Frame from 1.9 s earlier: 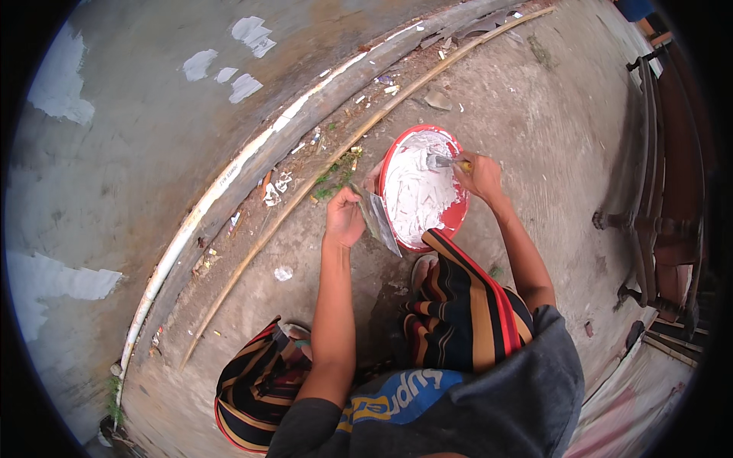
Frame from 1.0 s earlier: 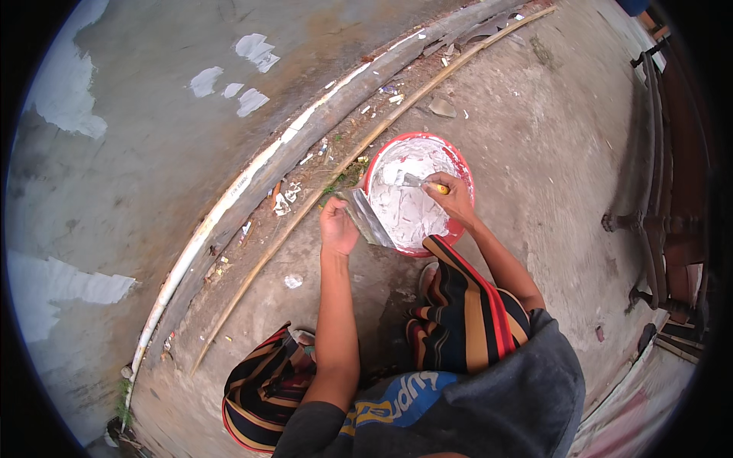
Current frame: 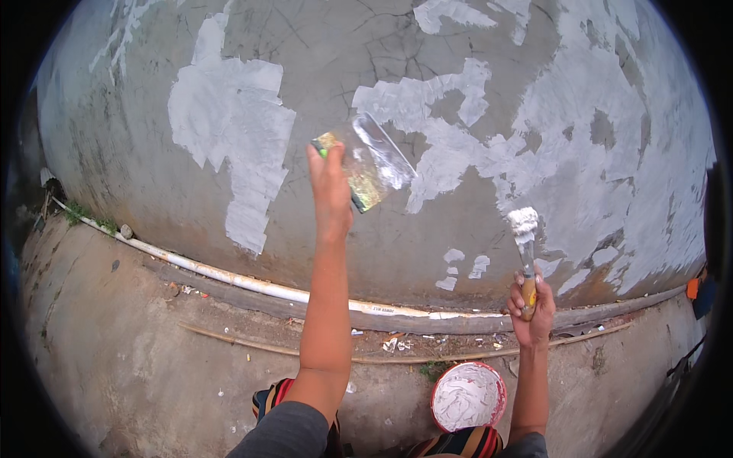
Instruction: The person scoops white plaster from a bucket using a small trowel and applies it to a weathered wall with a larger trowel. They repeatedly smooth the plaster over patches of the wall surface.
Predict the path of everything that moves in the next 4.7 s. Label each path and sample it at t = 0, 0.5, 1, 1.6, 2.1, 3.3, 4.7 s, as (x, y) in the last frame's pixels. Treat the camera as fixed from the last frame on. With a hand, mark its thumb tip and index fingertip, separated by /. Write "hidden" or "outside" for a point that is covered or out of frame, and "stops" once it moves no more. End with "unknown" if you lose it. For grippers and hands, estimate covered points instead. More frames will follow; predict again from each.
small putty knife with wooden handle: (527, 263) (401, 33) (434, 61) (383, 150) (347, 163) (275, 165) (297, 175)
wide rectangular metal scraper: (365, 163) (263, 183) (292, 183) (381, 187) (372, 162) (432, 61) outside
left hand: (334, 143)/(332, 140) (234, 189)/(233, 183) (268, 182)/(261, 175) (373, 169)/(386, 168) (347, 157)/(371, 146) (260, 153)/(302, 126) (288, 164)/(321, 148)
right hand: (541, 278)/(526, 260) (415, 55)/(406, 32) (448, 83)/(431, 61) (401, 151)/(398, 148) (390, 229)/(393, 199) (435, 76)/(437, 60) (417, 11)/outside

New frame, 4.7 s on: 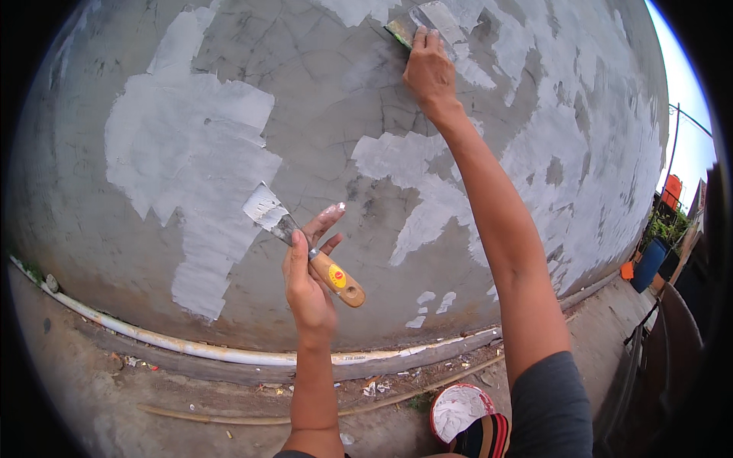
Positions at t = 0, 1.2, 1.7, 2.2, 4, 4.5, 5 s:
small putty knife with wooden handle: (304, 245) (308, 244) (317, 243) (317, 245) (359, 248) (368, 250) (374, 253)
wide rectangular metal scraper: (424, 32) outside outside outside (394, 71) (478, 22) outside
left hand: (294, 233)/(328, 210) (304, 232)/(346, 225) (315, 232)/(354, 225) (313, 235)/(350, 229) (359, 237)/(390, 240) (371, 243)/(398, 247) (379, 245)/(404, 251)
right hand: (415, 57)/(424, 30) outside outside outside (431, 79)/(415, 69) (480, 49)/(473, 26) (505, 7)/outside

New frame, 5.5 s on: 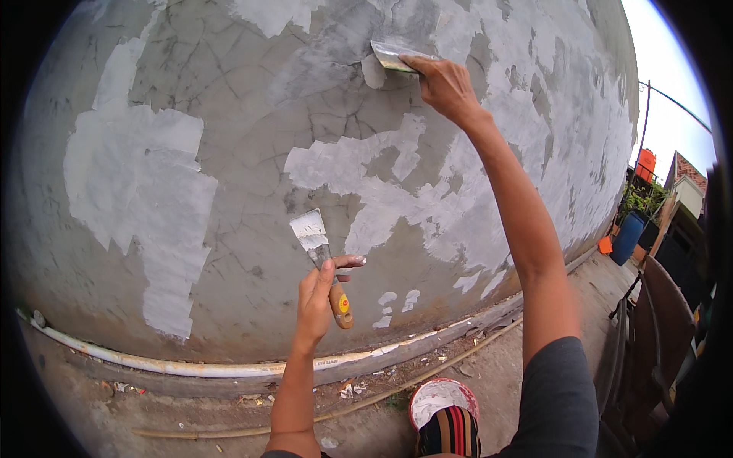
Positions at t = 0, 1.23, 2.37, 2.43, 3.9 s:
wide rectangular metal scraper: (400, 58) (396, 152) (415, 156) (437, 136) (442, 122)
left hand: (324, 259)/(355, 261) (335, 251)/(367, 250) (319, 251)/(354, 250) (316, 255)/(351, 254) unknown
right hand: (427, 75)/(403, 55) (406, 179)/(395, 148) (438, 174)/(419, 153) (462, 147)/(448, 125) (455, 144)/(438, 121)

